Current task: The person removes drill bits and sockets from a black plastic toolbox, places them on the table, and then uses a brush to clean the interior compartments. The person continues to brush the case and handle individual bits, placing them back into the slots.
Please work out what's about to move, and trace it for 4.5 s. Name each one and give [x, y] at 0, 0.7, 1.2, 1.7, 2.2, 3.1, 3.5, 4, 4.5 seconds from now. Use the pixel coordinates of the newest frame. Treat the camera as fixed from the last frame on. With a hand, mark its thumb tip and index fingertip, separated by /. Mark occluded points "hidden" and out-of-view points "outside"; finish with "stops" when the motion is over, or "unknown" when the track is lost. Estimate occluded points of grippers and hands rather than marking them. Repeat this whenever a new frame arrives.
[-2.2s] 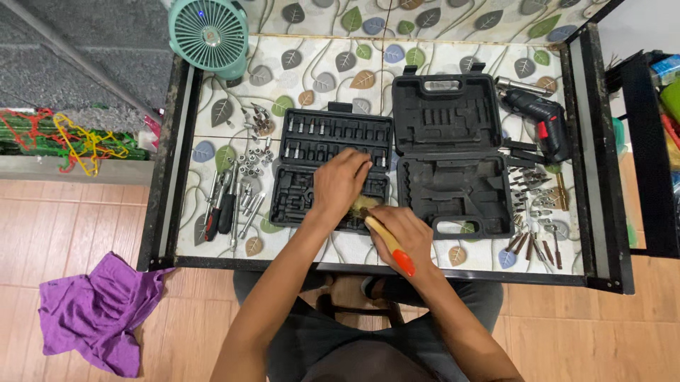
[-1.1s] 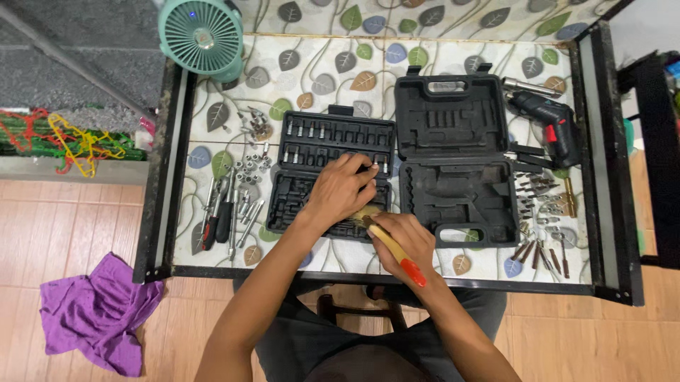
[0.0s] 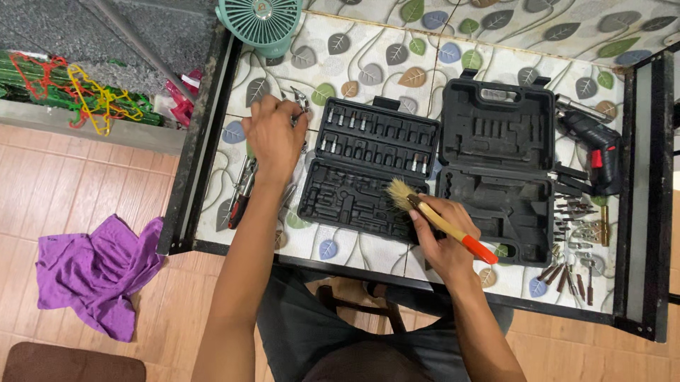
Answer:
wooden paintbrush with orange tip: [441, 222] [461, 210] [487, 217] [459, 209] [486, 222] [454, 232] [430, 238] [429, 231] [402, 210]
silver socket bit: hidden hidden [382, 203] [382, 202] [382, 201] [371, 208] [361, 191] [350, 172] [340, 153]
left hand: [307, 117]/[299, 113] [385, 214]/[388, 189] [378, 214]/[378, 191] [380, 201]/[381, 179] [380, 209]/[376, 189] [366, 217]/[367, 201] [344, 146]/[344, 143] [328, 161]/[340, 151] [333, 169]/[339, 154]
right hand: [414, 211]/[421, 200] [419, 212]/[429, 191] [441, 208]/[451, 187] [420, 211]/[428, 186] [435, 217]/[449, 194] [425, 225]/[434, 210] [414, 231]/[421, 219] [413, 224]/[420, 211] [385, 206]/[390, 191]

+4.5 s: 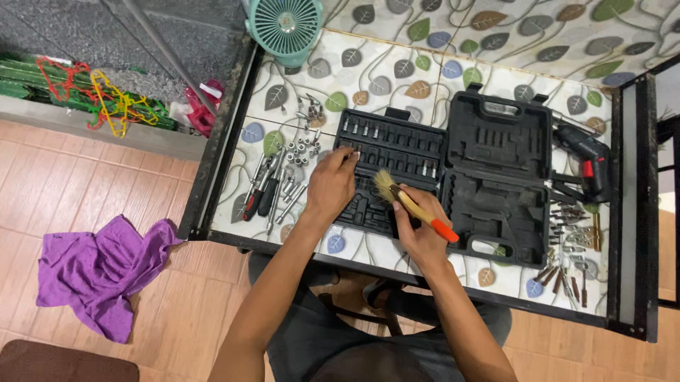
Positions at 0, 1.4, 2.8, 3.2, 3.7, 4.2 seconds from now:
wooden paintbrush with orange tip: [414, 208] [465, 207] [481, 209] [454, 217] [426, 225] [431, 222]
silver socket bit: hidden [354, 175] [388, 201] [378, 181] [366, 157] hidden
left hand: [349, 170]/[356, 156] [357, 181]/[359, 162] [382, 209]/[384, 196] [384, 203]/[381, 194] [366, 165]/[360, 157] [396, 160]/[390, 157]
right hand: [398, 203]/[404, 190] [427, 206]/[439, 188] [442, 199]/[453, 183] [421, 213]/[431, 195] [414, 220]/[419, 208] [415, 216]/[422, 204]

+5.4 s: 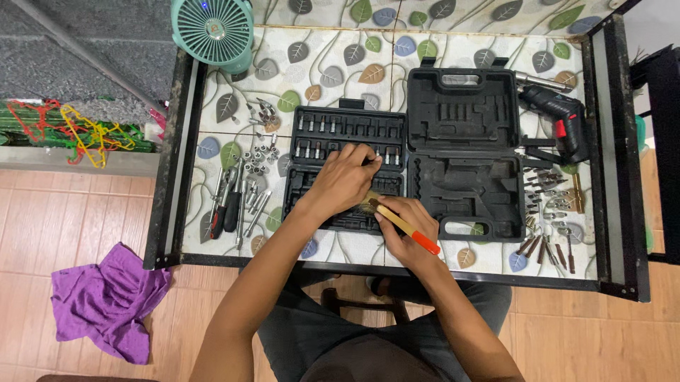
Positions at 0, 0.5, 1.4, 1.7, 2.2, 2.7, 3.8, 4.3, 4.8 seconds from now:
wooden paintbrush with orange tip: [399, 223] [398, 220] [395, 217] [396, 216] [399, 216] [408, 202] [431, 182] [410, 177] [388, 195]
silver socket bit: hidden hidden hidden [242, 126] [291, 175] hidden [332, 191] [334, 189] [330, 176]
left hand: [367, 180]/[378, 165] [367, 178]/[375, 163] [257, 122]/[253, 113] [251, 120]/[250, 116] [284, 169]/[286, 160] [341, 201]/[341, 178] [335, 195]/[333, 172] [330, 189]/[332, 168] [317, 163]/[320, 153]
right hand: [378, 213]/[381, 200] [377, 212]/[381, 201] [373, 215]/[377, 202] [374, 216]/[379, 201] [375, 215]/[379, 199] [375, 206]/[380, 187] [391, 184]/[399, 167] [380, 185]/[385, 169] [371, 195]/[376, 183]

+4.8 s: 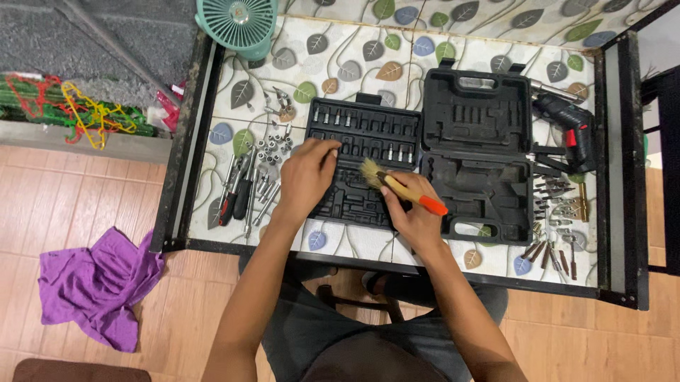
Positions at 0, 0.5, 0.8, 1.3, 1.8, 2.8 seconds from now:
wooden paintbrush with orange tip: [402, 189] [405, 189] [407, 189] [406, 188] [408, 188] [455, 182]
silver socket bit: [344, 167] [340, 155] [338, 148] [337, 148] [336, 148] hidden
left hand: [332, 153]/[336, 144] [343, 160]/[341, 150] [349, 172]/[339, 152] [351, 173]/[339, 152] [272, 116]/[269, 104] [341, 153]/[340, 133]
right hand: [384, 189]/[390, 177] [385, 188]/[392, 175] [385, 187]/[393, 174] [384, 188]/[392, 174] [385, 187]/[393, 174] [414, 182]/[426, 162]

